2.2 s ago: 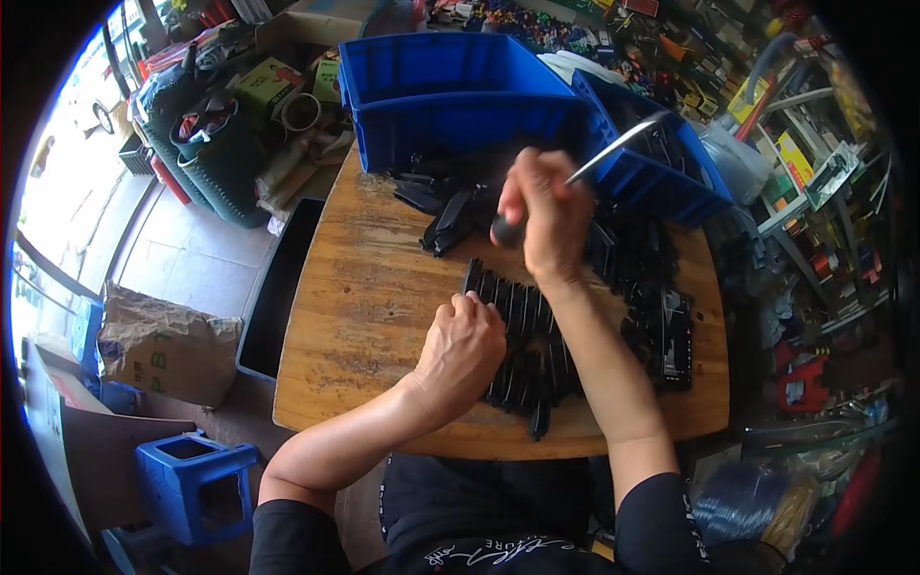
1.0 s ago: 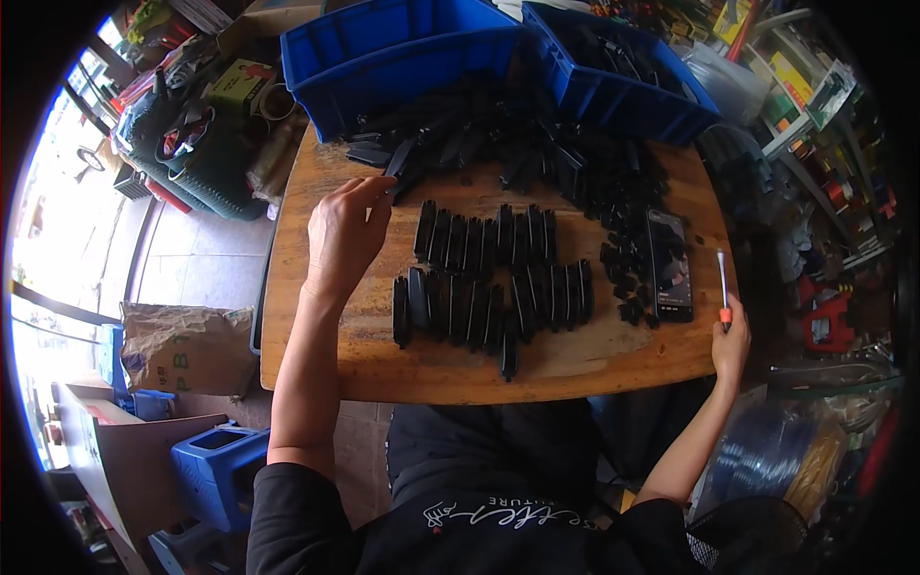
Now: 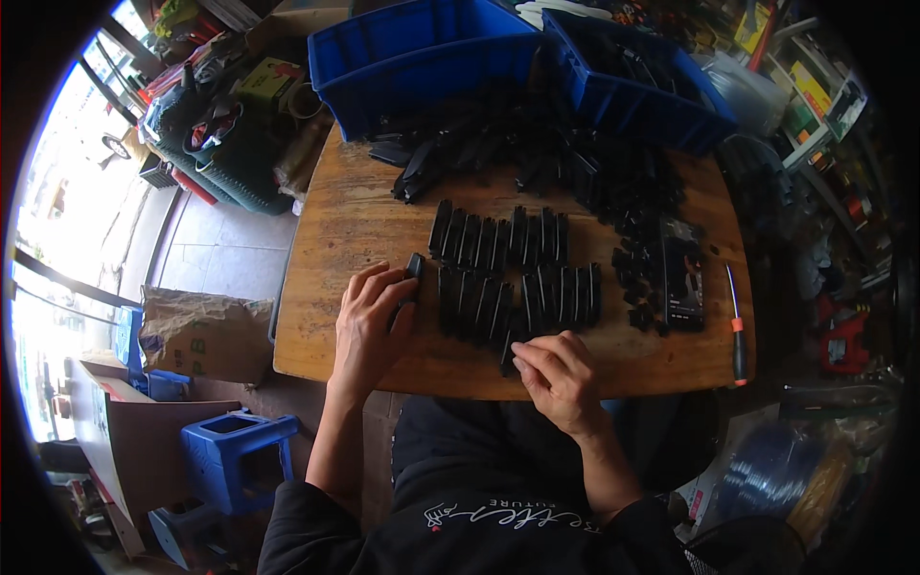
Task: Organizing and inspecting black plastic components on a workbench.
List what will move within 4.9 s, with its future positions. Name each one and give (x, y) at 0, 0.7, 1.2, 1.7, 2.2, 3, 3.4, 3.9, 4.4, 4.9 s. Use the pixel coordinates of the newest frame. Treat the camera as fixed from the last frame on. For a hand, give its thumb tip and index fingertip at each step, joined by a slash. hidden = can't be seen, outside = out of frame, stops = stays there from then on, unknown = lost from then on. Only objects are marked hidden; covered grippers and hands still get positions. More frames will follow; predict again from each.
bunch of black plastic parts: (497, 305) (497, 305) (497, 305) (497, 305) (511, 304) (524, 286) (513, 284) (599, 177) hidden hidden
black plastic part: (410, 280) (390, 307) hidden hidden hidden hidden hidden hidden hidden hidden
black plastic part: (510, 351) (510, 353) (531, 337) (553, 320) hidden hidden hidden hidden hidden hidden
left hand: (408, 306)/(413, 282) (438, 339)/(458, 302) (432, 308)/(427, 269) (415, 321)/(387, 271) (472, 346)/(467, 269) (506, 313)/(484, 264) (479, 285)/(486, 259) (561, 181)/(560, 159) (565, 86)/(551, 54) (483, 285)/(480, 206)
right hand: (520, 360)/(518, 346) (521, 356)/(519, 344) (506, 362)/(513, 344) (560, 333)/(571, 326) (513, 354)/(554, 277) (496, 329)/(541, 266) (477, 322)/(518, 269) (561, 217)/(601, 163) (670, 89)/(673, 68) (503, 273)/(533, 213)

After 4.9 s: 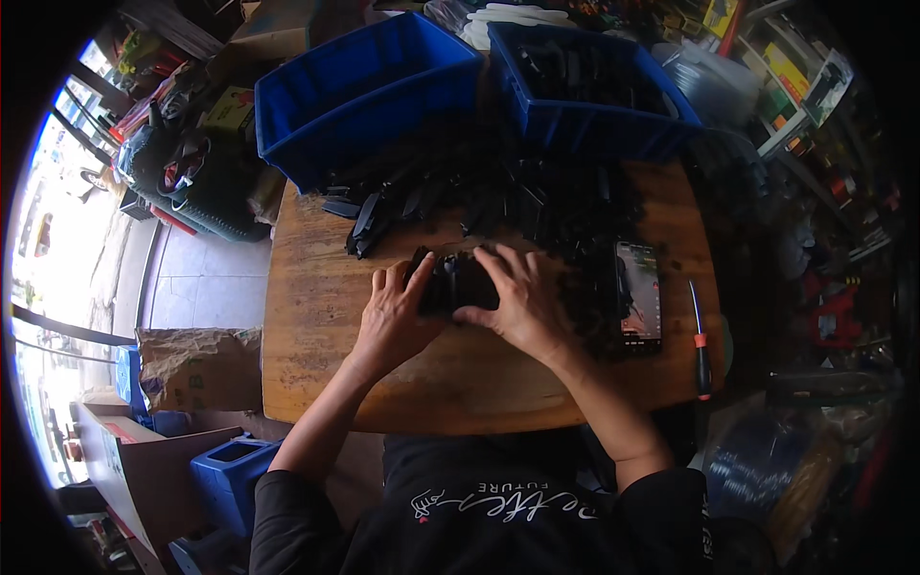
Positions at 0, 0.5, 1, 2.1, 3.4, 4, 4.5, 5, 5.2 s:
bunch of black plastic parts: (454, 283) (467, 278) (601, 120) hidden hidden hidden hidden hidden hidden
black plastic part: hidden hidden hidden hidden (468, 335) (473, 333) (466, 329) (449, 321) (470, 330)
black plastic part: hidden hidden hidden hidden (511, 326) (508, 333) (505, 333) (491, 335) (484, 335)
left hand: (441, 323)/(428, 251) (469, 313)/(471, 264) (613, 115)/(610, 102) (403, 233)/(408, 212) (446, 324)/(474, 311) (463, 336)/(486, 326) (444, 332)/(451, 315) (450, 343)/(451, 322) (469, 358)/(471, 335)
right hand: (455, 314)/(482, 250) (459, 291)/(476, 254) (636, 80)/(595, 80) (523, 271)/(512, 261) (501, 358)/(520, 318) (509, 355)/(514, 321) (511, 360)/(516, 329) (497, 363)/(501, 329) (490, 366)/(495, 334)

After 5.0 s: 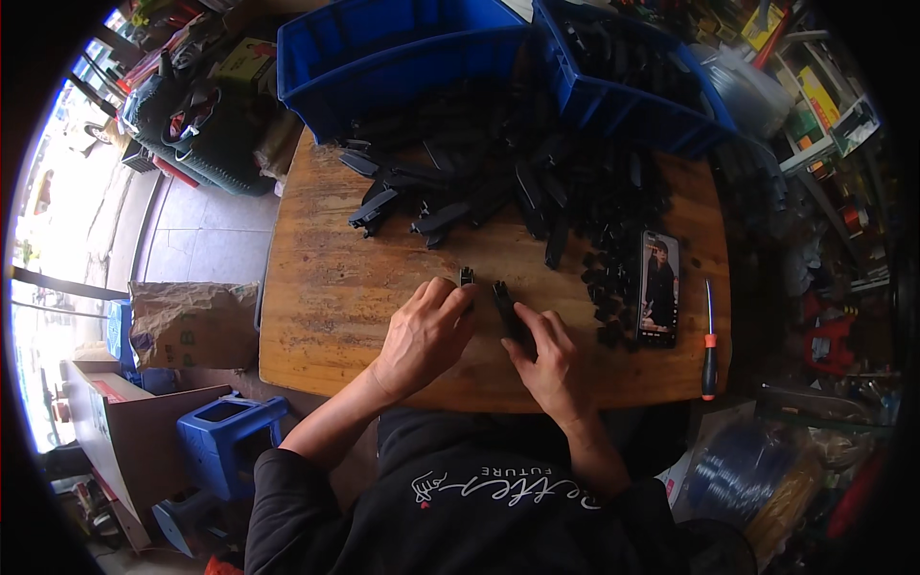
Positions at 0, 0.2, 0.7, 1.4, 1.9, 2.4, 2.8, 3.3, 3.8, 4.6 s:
black plastic part: (466, 292) (486, 303) (490, 314) (490, 314) (490, 314) (490, 314) (490, 314) (490, 314) (490, 314) hidden
black plastic part: (441, 217) (441, 217) (438, 218) (475, 314) (475, 314) (475, 314) (475, 314) (475, 314) (475, 314) hidden
black plastic part: (556, 243) (556, 243) (551, 252) (523, 319) (523, 319) (523, 319) (523, 319) (523, 319) (523, 319) hidden
black plastic part: hidden hidden hidden (447, 228) (425, 276) (435, 284) (444, 291) (455, 297) (444, 307) (444, 307)
black plastic part: hidden hidden hidden (537, 215) (564, 320) (540, 310) (543, 310) (538, 321) stops
black plastic part: hidden hidden hidden hidden (492, 235) (492, 235) (492, 235) (492, 235) (551, 248) (556, 326)
black plastic part: (374, 207) (374, 207) (374, 207) (374, 207) (374, 207) (374, 207) (374, 207) (374, 207) (374, 207) (426, 295)
left hand: (464, 315)/(469, 293) (482, 332)/(487, 309) (423, 241)/(425, 208) (456, 276)/(440, 263) (413, 300)/(423, 282) (454, 273)/(457, 251) (445, 313)/(443, 277) (456, 330)/(470, 295) (385, 221)/(380, 189) (411, 323)/(431, 308)
right hand: (510, 340)/(519, 305) (503, 343)/(512, 310) (558, 261)/(551, 238) (531, 231)/(544, 217) (563, 300)/(583, 303) (548, 289)/(563, 293) (540, 327)/(552, 300) (520, 269)/(522, 249) (562, 255)/(553, 223) (545, 348)/(565, 320)

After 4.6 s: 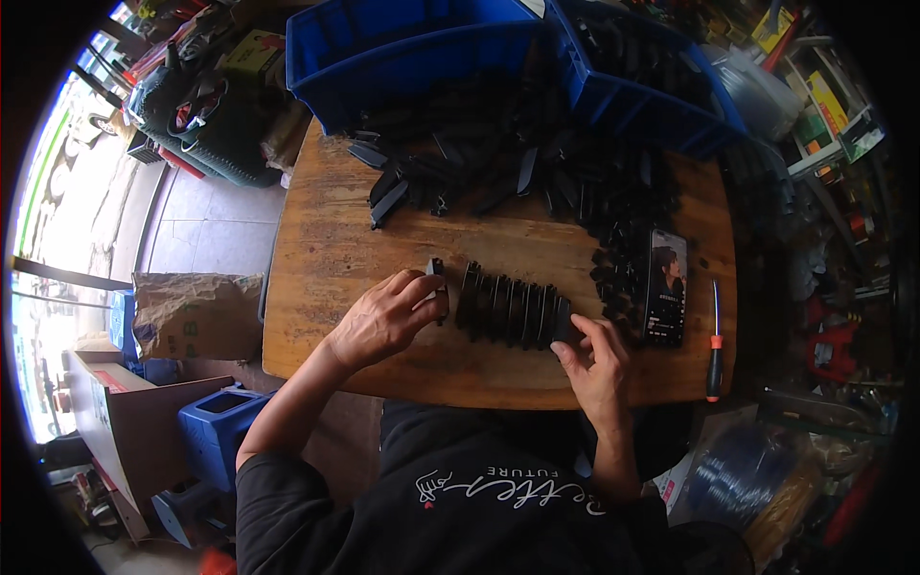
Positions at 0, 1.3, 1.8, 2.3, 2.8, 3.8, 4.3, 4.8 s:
black plastic part: hidden hidden (592, 278) (587, 292) (582, 306) hidden hidden hidden
black plastic part: hidden hidden hidden hidden (396, 261) (384, 250) (393, 251) (446, 311)
black plastic part: hidden hidden hidden hidden hidden (530, 203) (539, 188) (485, 340)
row of black plastic parts: hidden (495, 307) (495, 307) (495, 307) (495, 307) (499, 256) stops
left hand: (418, 315)/(439, 301) (430, 337)/(437, 311) (416, 266)/(421, 238) (425, 183)/(442, 163) (399, 304)/(409, 270) (474, 288)/(489, 230) (400, 267)/(395, 222) (438, 346)/(448, 314)
right hand: (553, 345)/(574, 317) (503, 202)/(498, 192) (578, 282)/(593, 271) (560, 264)/(565, 247) (555, 206)/(557, 198) (516, 278)/(537, 235) (542, 197)/(551, 185) (492, 330)/(490, 302)

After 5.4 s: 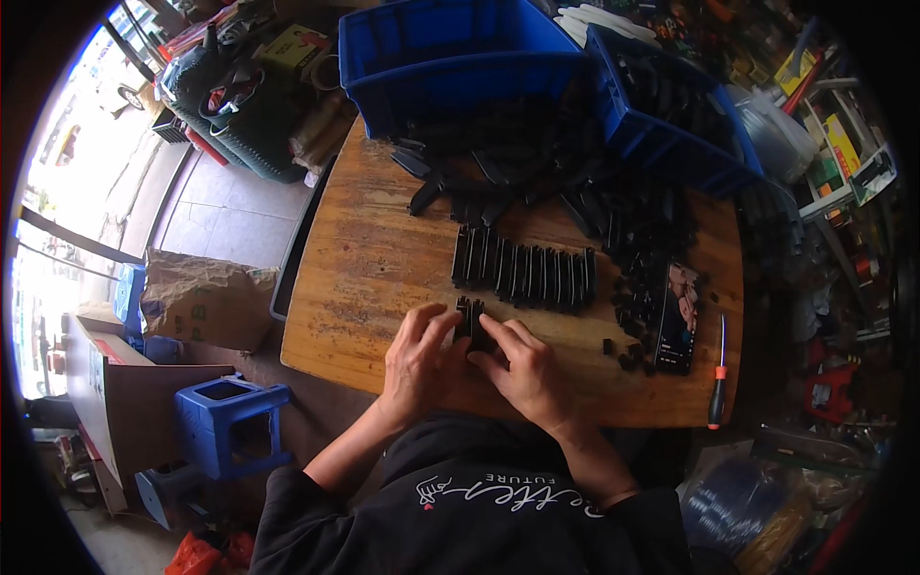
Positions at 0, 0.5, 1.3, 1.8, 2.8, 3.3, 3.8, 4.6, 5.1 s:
black plastic part: hidden (573, 206) (494, 342) (494, 342) (494, 342) (494, 342) (494, 342) hidden hidden
black plastic part: (424, 196) (410, 193) (488, 295) (527, 347) (509, 346) (509, 346) (509, 346) hidden hidden
black plastic part: hidden hidden hidden hidden (550, 337) (520, 349) stops
black plastic part: hidden hidden hidden hidden hidden hidden hidden (549, 322) (526, 283)
left hand: (462, 343)/(456, 314) (400, 207)/(404, 185) (478, 284)/(487, 274) (448, 188)/(459, 158) (518, 311)/(558, 289) (455, 197)/(458, 174) (472, 195)/(463, 160) (549, 299)/(571, 304) (519, 275)/(543, 263)
right hand: (480, 352)/(486, 312) (576, 218)/(584, 207) (514, 337)/(534, 312) (519, 363)/(541, 342) (547, 359)/(562, 338) (514, 374)/(526, 349) (512, 372)/(525, 349) (578, 347)/(604, 296) (567, 363)/(582, 344)

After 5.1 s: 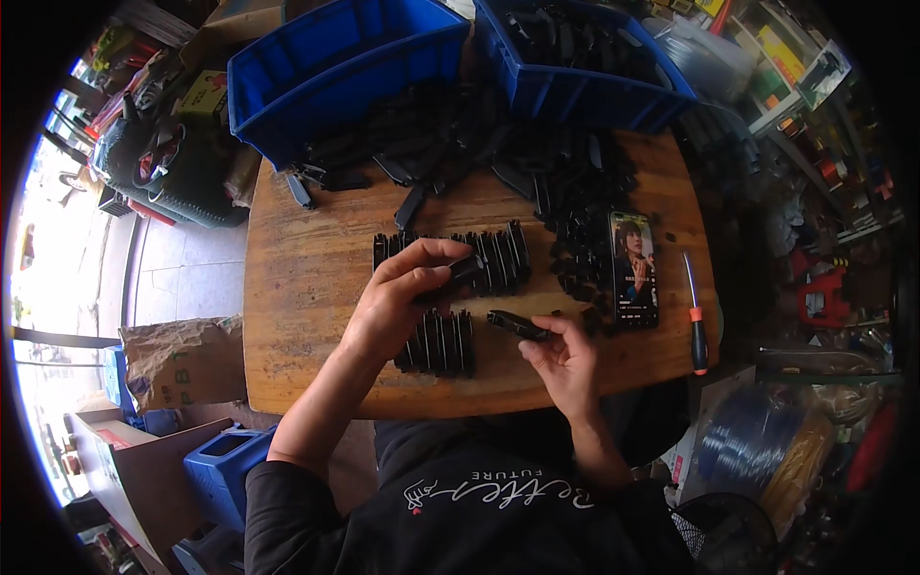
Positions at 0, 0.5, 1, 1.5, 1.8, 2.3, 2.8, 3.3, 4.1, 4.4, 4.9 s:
black plastic part: (517, 325) (494, 340) (481, 344) (481, 344) (481, 344) (481, 344) hidden hidden hidden hidden hidden
black plastic part: (450, 276) (442, 271) (479, 312) (514, 332) (504, 342) (497, 343) (497, 343) (497, 343) hidden hidden hidden
black plastic part: (410, 206) (410, 206) (410, 206) (410, 206) (410, 206) (403, 203) (554, 326) (525, 344) (509, 338) stops
black plastic part: hidden hidden hidden hidden hidden hidden hidden hidden (486, 281) (527, 311) (529, 332)
left hand: (439, 271)/(463, 252) (428, 263)/(450, 246) (472, 323)/(490, 273) (420, 254)/(425, 218) (395, 213)/(396, 183) (399, 214)/(401, 197) (492, 238)/(493, 195) (429, 173)/(430, 145) (477, 289)/(482, 230) (515, 337)/(525, 268) (491, 323)/(509, 276)
right hand: (522, 344)/(533, 320) (494, 363)/(508, 332) (492, 360)/(514, 310) (514, 347)/(528, 325) (499, 362)/(511, 336) (506, 353)/(513, 336) (561, 327)/(554, 298) (535, 334)/(530, 315) (512, 348)/(519, 326) (508, 357)/(534, 306) (532, 351)/(539, 328)

